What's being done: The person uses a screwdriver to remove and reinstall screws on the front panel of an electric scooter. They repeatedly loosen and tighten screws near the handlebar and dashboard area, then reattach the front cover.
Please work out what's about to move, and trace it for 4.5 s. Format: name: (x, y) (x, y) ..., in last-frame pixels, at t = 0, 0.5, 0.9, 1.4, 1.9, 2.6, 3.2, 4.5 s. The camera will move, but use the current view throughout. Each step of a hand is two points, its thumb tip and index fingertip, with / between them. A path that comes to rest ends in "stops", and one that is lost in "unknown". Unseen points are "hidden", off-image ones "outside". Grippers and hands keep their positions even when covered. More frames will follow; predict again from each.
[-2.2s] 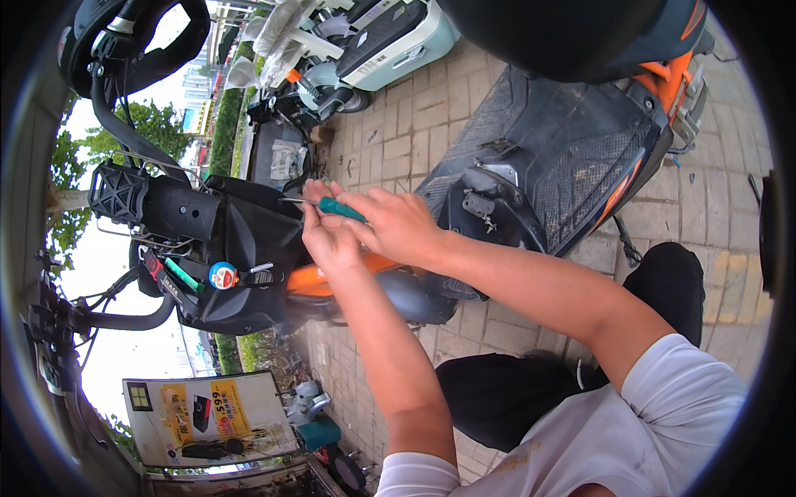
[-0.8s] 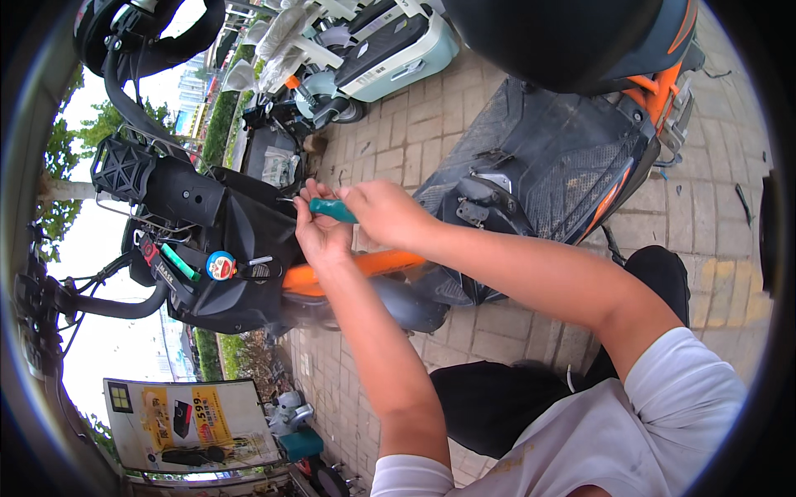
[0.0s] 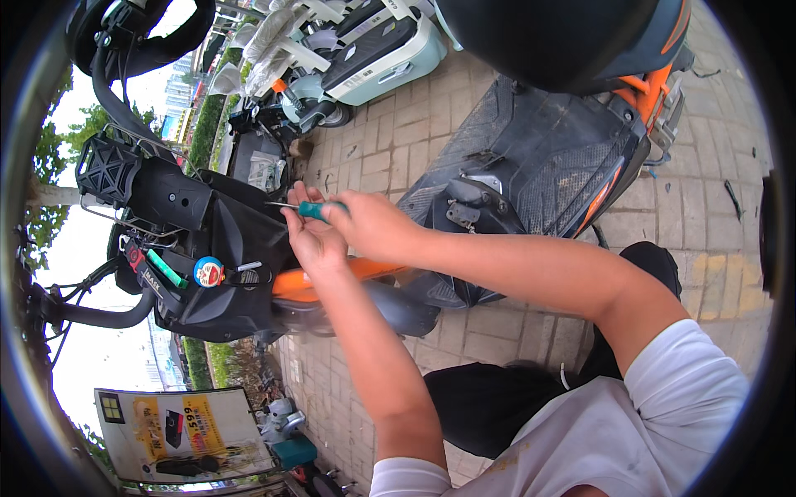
green-handled screwdriver: (307, 210) (305, 204) (309, 203) (313, 174) (328, 121) (310, 144) (287, 182) (233, 171)
left hand: (279, 210)/(291, 189) (452, 236)/(449, 233) (483, 226)/(482, 212) (408, 221)/(409, 216) (220, 167)/(228, 155) (212, 174)/(220, 155) (222, 183)/(224, 164) (244, 156)/(249, 143)
right hand: (329, 216)/(334, 197) (321, 199)/(333, 204) (319, 217)/(314, 191) (344, 201)/(329, 172) (360, 146)/(333, 121) (342, 152)/(328, 138) (311, 204)/(302, 185) (264, 171)/(255, 137)

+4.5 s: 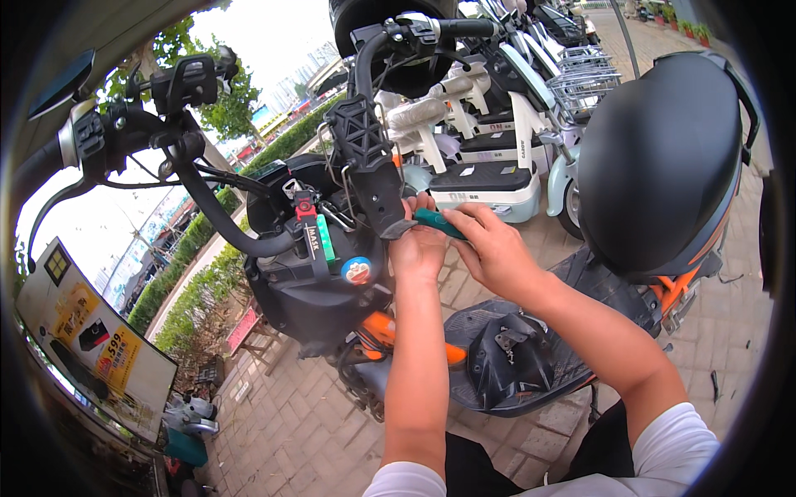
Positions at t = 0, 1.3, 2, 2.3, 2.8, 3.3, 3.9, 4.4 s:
green-handled screwdriver: (425, 216) (424, 223) (421, 231) (435, 227) (448, 231) (438, 232) (492, 140) (414, 129)
black plastic panel with cup holder: (371, 168) (371, 168) (379, 165) (393, 181) (386, 164) (388, 168) (388, 166) (380, 179)
left hand: (400, 205)/(409, 199) (397, 209)/(406, 202) (355, 124)/(348, 117) (412, 199)/(414, 170) (425, 194)/(411, 164) (432, 215)/(414, 176) (430, 212)/(414, 180) (333, 133)/(311, 128)
right hand: (451, 233)/(455, 208) (450, 239)/(450, 227) (440, 245)/(438, 234) (441, 230)/(438, 234) (438, 235)/(435, 228) (425, 244)/(419, 233) (487, 181)/(488, 161) (409, 168)/(415, 167)

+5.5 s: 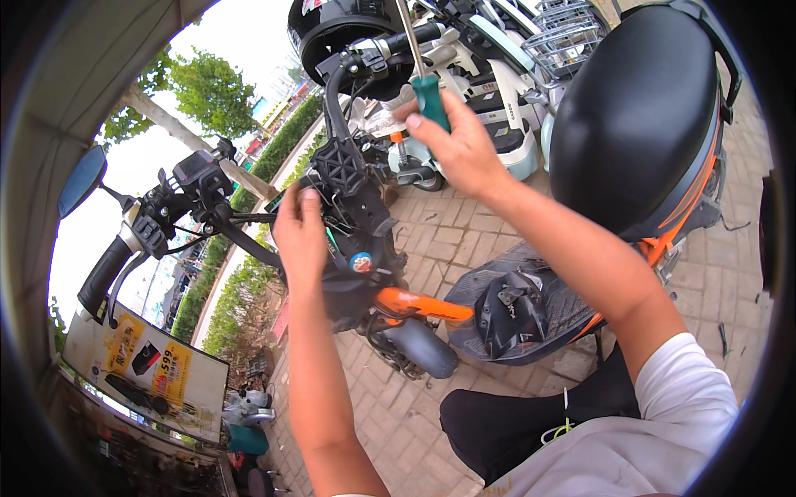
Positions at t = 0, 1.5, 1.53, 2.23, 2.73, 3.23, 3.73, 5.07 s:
green-handled screwdriver: (424, 83) (475, 47) (475, 48) (472, 58) (470, 61) (475, 60) (475, 62) hidden
left hand: (312, 189)/(298, 184) (427, 241)/(387, 201) (431, 248)/(392, 208) (240, 204)/(208, 184) (227, 211)/(193, 217) (196, 205)/(203, 215) (196, 209)/(210, 215) (371, 331)/(365, 315)
right hand: (410, 119)/(409, 109) (493, 66)/(493, 54) (493, 67)/(494, 54) (491, 76)/(487, 61) (492, 79)/(491, 66) (495, 76)/(495, 64) (495, 77)/(496, 65) (490, 65)/(488, 53)

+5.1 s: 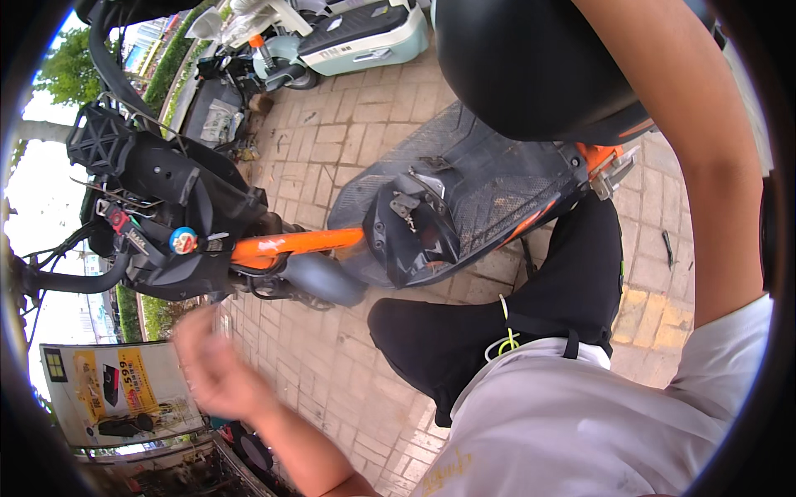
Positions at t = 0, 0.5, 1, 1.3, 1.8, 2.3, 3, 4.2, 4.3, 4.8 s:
green-handled screwdriver: hidden hidden hidden hidden hidden hidden hidden outside outside (377, 175)
dark metal bracket: (403, 205) (403, 205) (403, 205) (403, 205) (403, 205) (403, 205) (403, 205) (399, 196) (371, 189) (312, 295)
left hand: (216, 342)/(202, 321) (412, 224)/(396, 212) (406, 214)/(394, 207) (394, 214)/(387, 204) (397, 213)/(397, 191) (391, 203)/(394, 192) (346, 211)/(350, 201) (392, 200)/(388, 193) (369, 191)/(362, 187) (329, 256)/(335, 281)

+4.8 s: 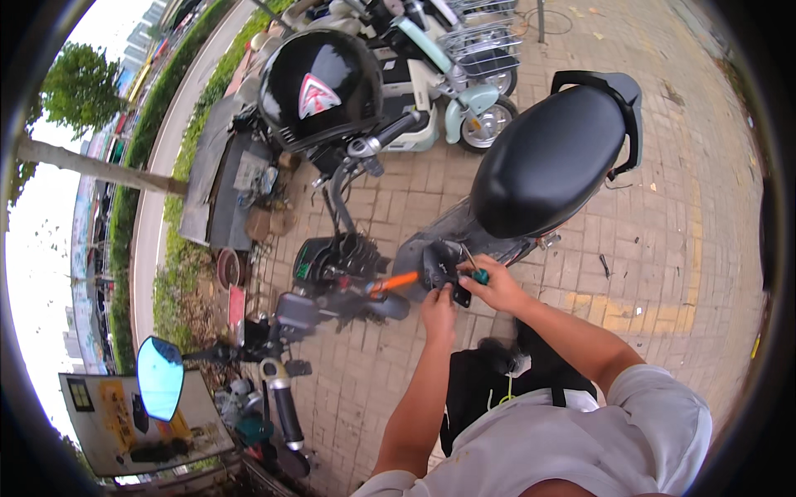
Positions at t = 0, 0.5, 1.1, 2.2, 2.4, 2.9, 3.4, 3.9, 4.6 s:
green-handled screwdriver: (478, 272) (432, 394) outside hidden hidden hidden hidden hidden hidden
dark metal bracket: (459, 296) (412, 391) outside hidden hidden hidden hidden hidden hidden
left hand: (445, 288)/(447, 295) (416, 395)/(425, 400) outside unknown
right hand: (464, 280)/(464, 269) (419, 414)/(412, 395) outside unknown

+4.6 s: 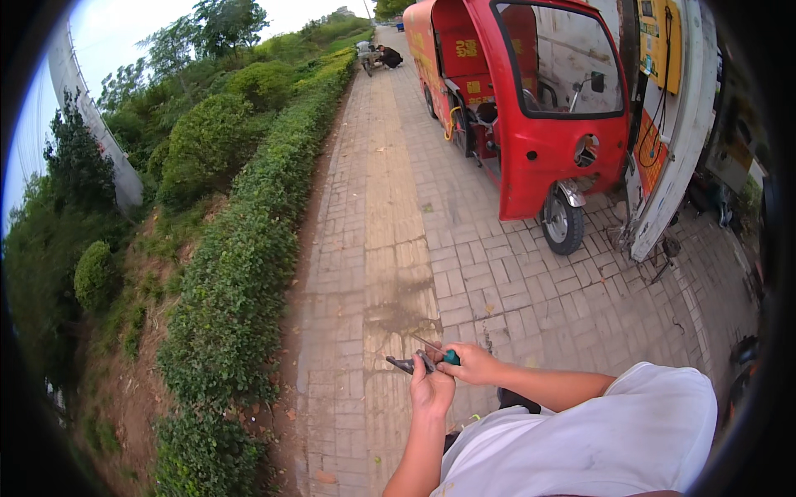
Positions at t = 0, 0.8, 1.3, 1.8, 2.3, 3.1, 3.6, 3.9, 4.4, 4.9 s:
green-handled screwdriver: (446, 355) (446, 377) (449, 378) (448, 375) (457, 366) (536, 347) (621, 325) (656, 321) (698, 291) (717, 310)
dark metal bracket: (409, 364) (415, 377) (419, 379) (417, 377) (428, 372) (506, 342) (603, 320) (640, 312) (677, 265) (724, 255)
left hand: (412, 356)/(428, 347) (423, 370)/(421, 371) (428, 373)/(426, 371) (428, 373)/(428, 371) (436, 371)/(435, 367) (519, 343)/(516, 345) (609, 328)/(605, 329) (644, 319)/(641, 318) (680, 272)/(679, 271) (725, 260)/(724, 260)
right hand: (441, 369)/(441, 360) (433, 393)/(437, 386) (437, 391)/(442, 384) (435, 387)/(441, 380) (441, 382)/(448, 377) (523, 353)/(525, 352) (611, 326)/(611, 327) (648, 320)/(647, 320) (694, 285)/(690, 290) (719, 308)/(715, 312)

